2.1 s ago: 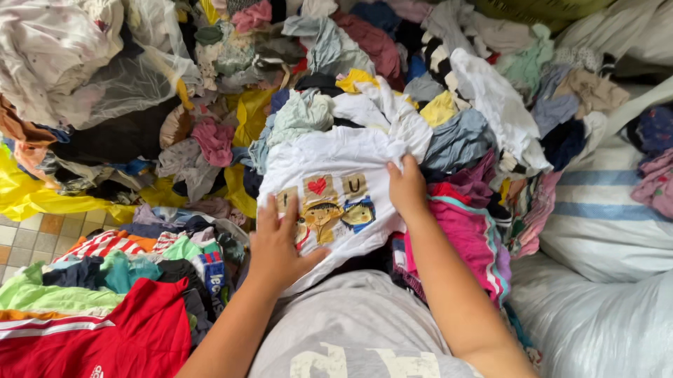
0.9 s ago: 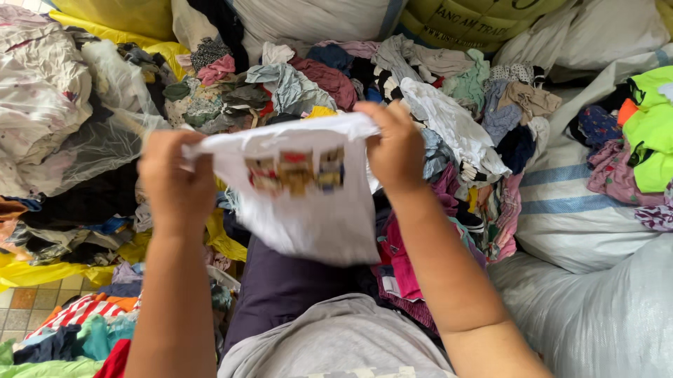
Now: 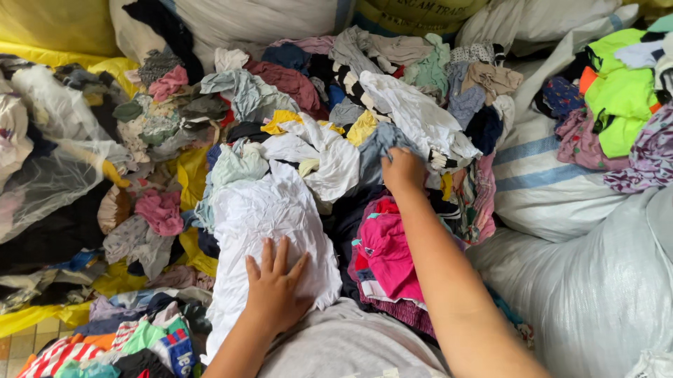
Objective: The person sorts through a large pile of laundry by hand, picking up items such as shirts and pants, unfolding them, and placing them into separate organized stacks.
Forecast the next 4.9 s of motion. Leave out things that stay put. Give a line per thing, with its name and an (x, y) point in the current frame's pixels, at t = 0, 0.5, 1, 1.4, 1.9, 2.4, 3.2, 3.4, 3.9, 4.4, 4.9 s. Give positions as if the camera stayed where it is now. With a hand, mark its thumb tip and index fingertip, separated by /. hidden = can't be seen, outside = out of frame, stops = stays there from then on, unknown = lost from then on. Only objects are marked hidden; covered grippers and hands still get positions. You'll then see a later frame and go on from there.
blue denim shorts with gold waistband: (384, 149) (434, 77) (308, 189) (324, 198) (326, 178) (403, 145) (361, 153) (426, 104) (405, 240) (412, 244) (401, 250)
left hand: (317, 302)/(309, 259) (356, 241)/(340, 209) (303, 185)/(321, 186) (311, 236)/(324, 223) (321, 213)/(285, 163) (141, 145)/(158, 119) (268, 132)/(268, 130) (342, 107)/(334, 109) (351, 323)/(367, 309) (392, 286)/(402, 250) (353, 313)/(358, 283)
right hand: (384, 161)/(391, 157) (474, 72)/(483, 65) (327, 256)/(327, 255) (378, 196)/(365, 197) (331, 225)/(332, 175) (502, 137)/(495, 115) (469, 153)/(453, 133) (544, 142)/(540, 85) (462, 337)/(436, 305) (431, 265)/(440, 247) (412, 209)/(414, 214)

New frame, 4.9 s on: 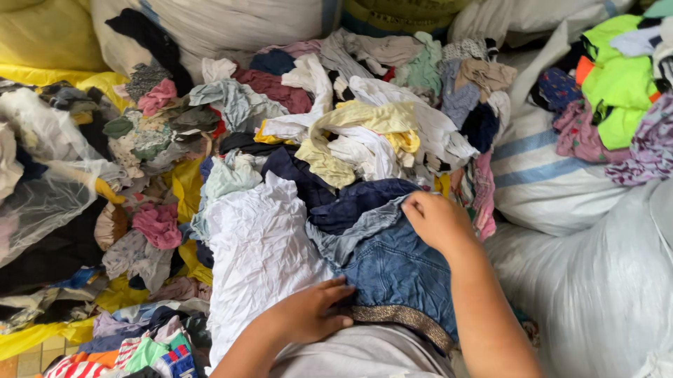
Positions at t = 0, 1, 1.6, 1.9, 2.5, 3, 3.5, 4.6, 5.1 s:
blue denim shorts with gold waistband: (397, 257) (343, 274) stops
navy shorts with small white logo: (294, 173) (294, 173) (295, 170) (311, 152) (373, 95) (306, 247) (271, 246) (425, 172) (416, 248)
bunch of pale yellow and white clothes: (363, 139) (392, 111) (408, 115) stops
left hand: (351, 325)/(356, 292) (295, 286)/(281, 255) (292, 290)/(280, 257) (295, 308)/(283, 273) (294, 254)/(288, 231) (297, 259)/(300, 236) (211, 254)/(262, 219) (373, 215)/(385, 197) (373, 331)/(375, 316)
right hand: (407, 214)/(409, 219) (391, 119)/(389, 92) (329, 145)/(315, 135) (349, 116)/(348, 107) (389, 142)/(388, 134) (356, 243)/(360, 237) (323, 331)/(307, 311) (540, 216)/(539, 194) (474, 347)/(450, 323)

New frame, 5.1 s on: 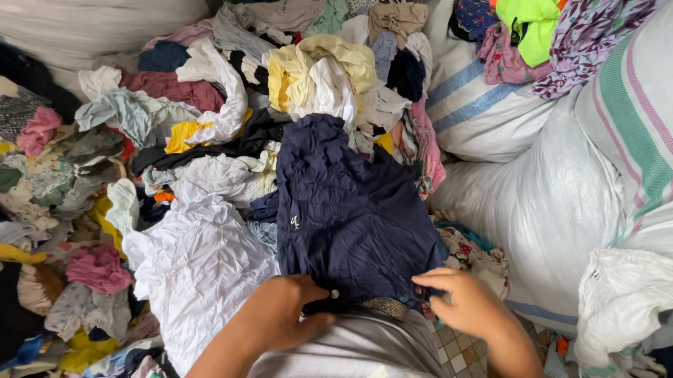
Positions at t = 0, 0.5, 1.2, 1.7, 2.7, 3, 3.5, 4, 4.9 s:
navy shorts with small white logo: (352, 220) (338, 219) (262, 235) stops
long black garment: (216, 149) (216, 149) (177, 146) (220, 226) (188, 156) stops
white and yellow Crocs T-shirt: (216, 110) (216, 110) (216, 110) (216, 110) (256, 131) (292, 202) (257, 202) (226, 267) (199, 252)
left hand: (330, 314)/(330, 299) (336, 300)/(327, 248) (246, 280)/(229, 257) (224, 206)/(226, 214) (240, 218)/(241, 203) (270, 231)/(256, 211) (164, 259)/(155, 279) (180, 264)/(200, 257) (74, 333)/(88, 322)
right hand: (434, 296)/(409, 279) (389, 219)/(403, 217) (250, 135)/(247, 134) (309, 253)/(310, 254) (256, 204)/(265, 200) (315, 208)/(307, 197) (314, 153)/(326, 137) (233, 235)/(226, 244) (256, 187)/(263, 186)

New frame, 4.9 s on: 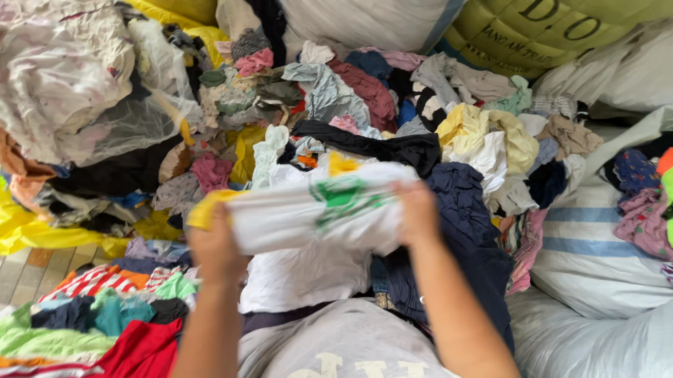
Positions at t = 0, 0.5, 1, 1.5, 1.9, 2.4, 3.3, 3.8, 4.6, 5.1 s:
white and yellow Crocs T-shirt: (316, 212) (325, 258) (319, 253) (323, 262) (327, 264) (326, 267) (306, 148) (308, 207) (305, 216) (305, 216)
maroon buttoned blouse: (368, 94) (368, 94) (368, 94) (368, 94) (368, 94) (368, 94) (368, 94) (368, 94) (367, 81) (383, 88)
left hand: (226, 211)/(233, 210) (248, 252)/(228, 241) (255, 231)/(264, 224) (301, 245)/(295, 245) (290, 233)/(292, 233) (293, 230)/(290, 227) (193, 255)/(224, 240) (328, 267)/(321, 228) (323, 245)/(332, 231) (329, 258)/(334, 233)
right hand: (390, 193)/(392, 195) (381, 229)/(390, 218) (339, 213)/(336, 196) (321, 226)/(332, 224) (325, 234)/(333, 225) (322, 245)/(323, 238) (428, 228)/(403, 214) (356, 304)/(346, 291) (360, 120)/(372, 108) (435, 105)/(430, 106)

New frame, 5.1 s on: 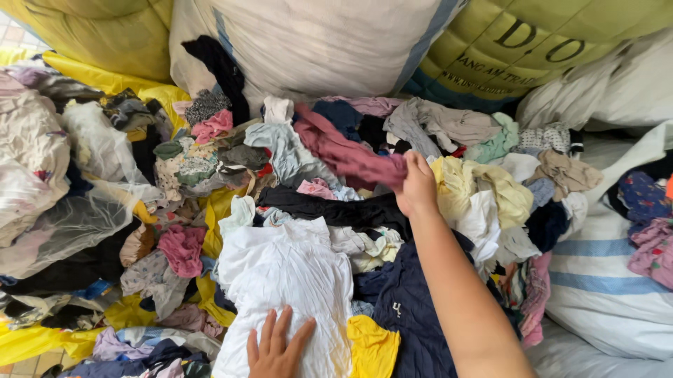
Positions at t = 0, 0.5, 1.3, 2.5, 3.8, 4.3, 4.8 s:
maroon buttoned blouse: (349, 153) (375, 318) outside outside outside outside outside
left hand: (308, 361)/(312, 325) (370, 294)/(367, 272) (267, 351)/(269, 369) (286, 358)/(293, 341) (231, 340)/(262, 334) (248, 360)/(242, 372) outside/(154, 343)

